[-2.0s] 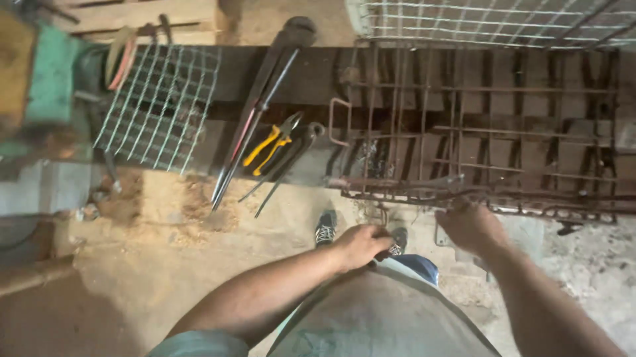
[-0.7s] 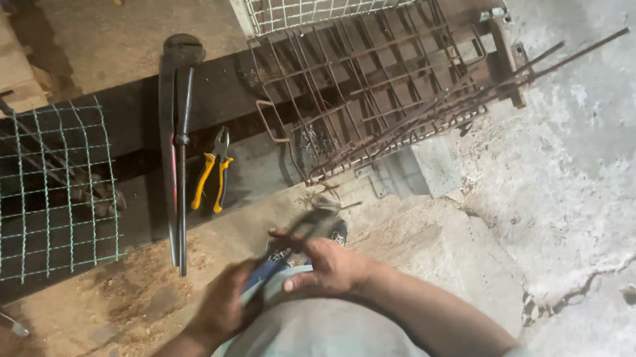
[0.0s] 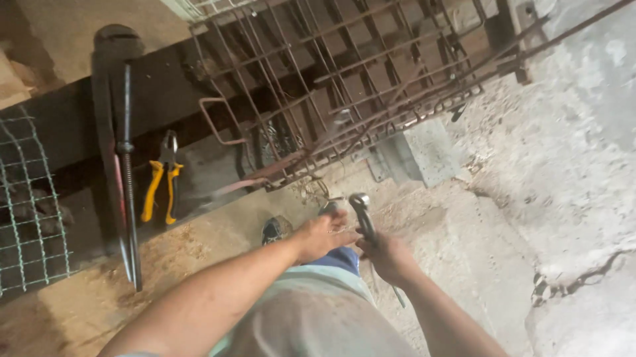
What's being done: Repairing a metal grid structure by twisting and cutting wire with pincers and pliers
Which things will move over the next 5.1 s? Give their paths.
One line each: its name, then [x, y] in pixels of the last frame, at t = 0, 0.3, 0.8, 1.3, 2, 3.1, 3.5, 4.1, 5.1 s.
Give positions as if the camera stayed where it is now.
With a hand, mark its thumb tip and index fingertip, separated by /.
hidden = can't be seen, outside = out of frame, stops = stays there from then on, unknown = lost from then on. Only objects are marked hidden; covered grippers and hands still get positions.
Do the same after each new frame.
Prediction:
long-handled steel pincers: [371, 233] [371, 212] [365, 200] [361, 197] [359, 200] [355, 202] [346, 202] [334, 210] [310, 203]
left hand: [359, 238]/[344, 214] [372, 206]/[360, 220] [364, 182]/[352, 196] [365, 179]/[353, 198] [357, 180]/[349, 198] [363, 180]/[351, 196] [360, 195]/[343, 200] [283, 191]/[258, 139] [288, 173]/[296, 164]
right hand: [359, 241]/[357, 244] [363, 226]/[359, 232] [353, 206]/[342, 210] [347, 203]/[341, 212] [339, 200]/[339, 215] [337, 205]/[336, 216] [329, 208]/[328, 216] [319, 204]/[322, 219] [296, 194]/[297, 205]

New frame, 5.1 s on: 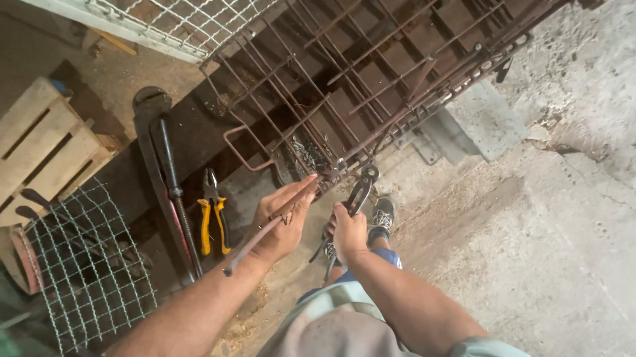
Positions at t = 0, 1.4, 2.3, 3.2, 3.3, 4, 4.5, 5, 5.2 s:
long-handled steel pincers: [349, 210] [395, 219] [402, 211] [368, 218] [371, 222] [367, 231] [361, 223] [348, 216] [346, 216]
left hand: [311, 190]/[319, 178] [395, 195]/[386, 202] [409, 176]/[407, 190] [382, 235]/[372, 236] [370, 239]/[360, 222] [274, 235]/[249, 187] [309, 201]/[320, 194] [311, 201]/[329, 192] [314, 204]/[334, 195]
right hand: [333, 203]/[336, 214] [391, 230]/[396, 217] [410, 258]/[412, 245] [351, 271]/[354, 276] [356, 269]/[358, 271] [360, 272]/[353, 269] [336, 262]/[335, 260] [315, 249]/[318, 251] [310, 244]/[311, 247]

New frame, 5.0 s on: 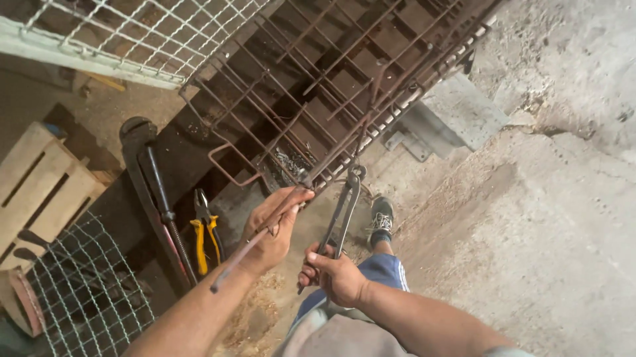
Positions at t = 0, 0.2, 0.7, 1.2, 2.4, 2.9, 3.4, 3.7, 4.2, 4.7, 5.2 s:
long-handled steel pincers: [337, 219] [336, 220] [365, 219] [389, 204] [469, 248] [469, 238] [435, 209] [408, 203] [395, 207] stops
left hand: [295, 206]/[311, 195] [298, 209]/[315, 198] [295, 207]/[312, 202] [278, 215]/[295, 206] [343, 164]/[362, 164] [346, 159]/[361, 161] [346, 161]/[358, 159] [346, 164]/[366, 161] [346, 160]/[358, 163] [342, 175]/[359, 167] [342, 177]/[352, 164]
right hand: [308, 254]/[311, 256] [303, 251]/[305, 254] [352, 259]/[354, 260] [402, 251]/[414, 232] [504, 276]/[498, 276] [506, 264]/[498, 263] [465, 241]/[446, 224] [441, 244]/[416, 217] [424, 246]/[400, 224] [417, 251]/[394, 227] [418, 249]/[393, 226]

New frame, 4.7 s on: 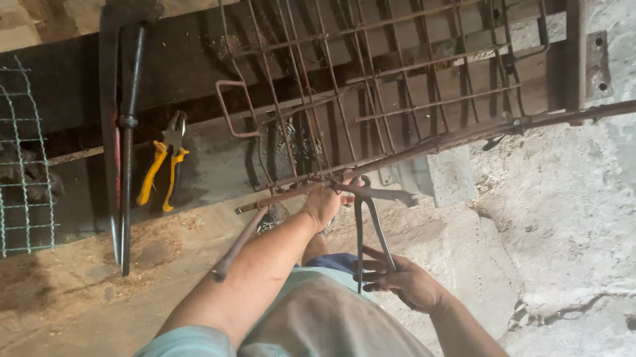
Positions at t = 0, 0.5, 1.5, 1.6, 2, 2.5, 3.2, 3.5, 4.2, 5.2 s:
long-handled steel pincers: [369, 231] [368, 232] [370, 236] [374, 237] [394, 225] [370, 230] [369, 231] [370, 228] [366, 231] [358, 228]
left hand: [341, 179]/[358, 179] [339, 180]/[353, 171] [348, 172]/[354, 192] [347, 172]/[356, 184] [345, 172]/[358, 178] [346, 172]/[356, 188] [348, 173]/[354, 198] [348, 175]/[355, 194] [347, 174]/[356, 183] [352, 178]/[360, 194]
right hand: [375, 283]/[361, 250] [375, 281]/[361, 248] [368, 271]/[359, 242] [375, 269]/[365, 243] [407, 258]/[399, 241] [372, 264]/[367, 240] [371, 266]/[365, 236] [370, 266]/[366, 237] [356, 264]/[346, 245] [342, 255]/[339, 257]

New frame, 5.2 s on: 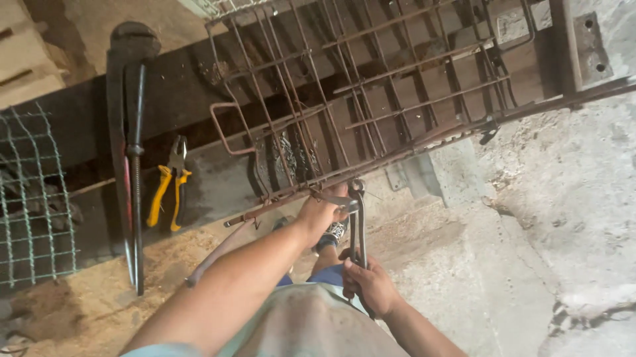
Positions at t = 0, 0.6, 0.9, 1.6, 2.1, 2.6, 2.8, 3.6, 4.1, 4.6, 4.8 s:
long-handled steel pincers: [358, 233] [358, 236] [360, 240] [361, 234] [347, 229] [338, 225] [333, 227] [352, 226] [377, 227] stops
left hand: [345, 184]/[356, 199] [283, 223]/[292, 182] [274, 215]/[303, 178] [299, 198]/[329, 176] [306, 196]/[335, 174] [301, 198]/[328, 178] [304, 197]/[334, 175] [306, 200]/[327, 175] [290, 205]/[316, 177] [295, 249]/[290, 239] [387, 245]/[379, 244]
right hand: [344, 261]/[342, 263] [346, 266]/[337, 258] [345, 265]/[351, 269] [349, 263]/[345, 258] [330, 255]/[328, 254] [317, 250]/[313, 249] [309, 246]/[308, 244] [345, 263]/[354, 251] [379, 262]/[391, 249] [379, 254]/[389, 253] [377, 253]/[390, 249]

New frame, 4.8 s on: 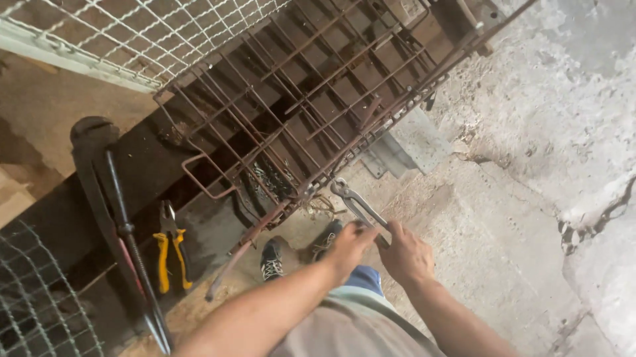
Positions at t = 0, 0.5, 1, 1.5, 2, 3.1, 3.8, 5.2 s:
long-handled steel pincers: [366, 213] [366, 222] [360, 230] [369, 230] [364, 235] [355, 232] [357, 232] [356, 221]
left hand: [378, 224]/[374, 227] [369, 201]/[376, 220] [370, 210]/[366, 219] [369, 204]/[374, 224] [361, 212]/[374, 225] [356, 228]/[358, 240] [357, 236]/[361, 228] [365, 225]/[370, 207]
right hand: [375, 236]/[386, 228] [375, 270]/[376, 253] [368, 280]/[368, 277] [376, 262]/[388, 251] [382, 274]/[389, 275] [380, 260]/[382, 269] [386, 258]/[387, 272] [376, 252]/[364, 254]

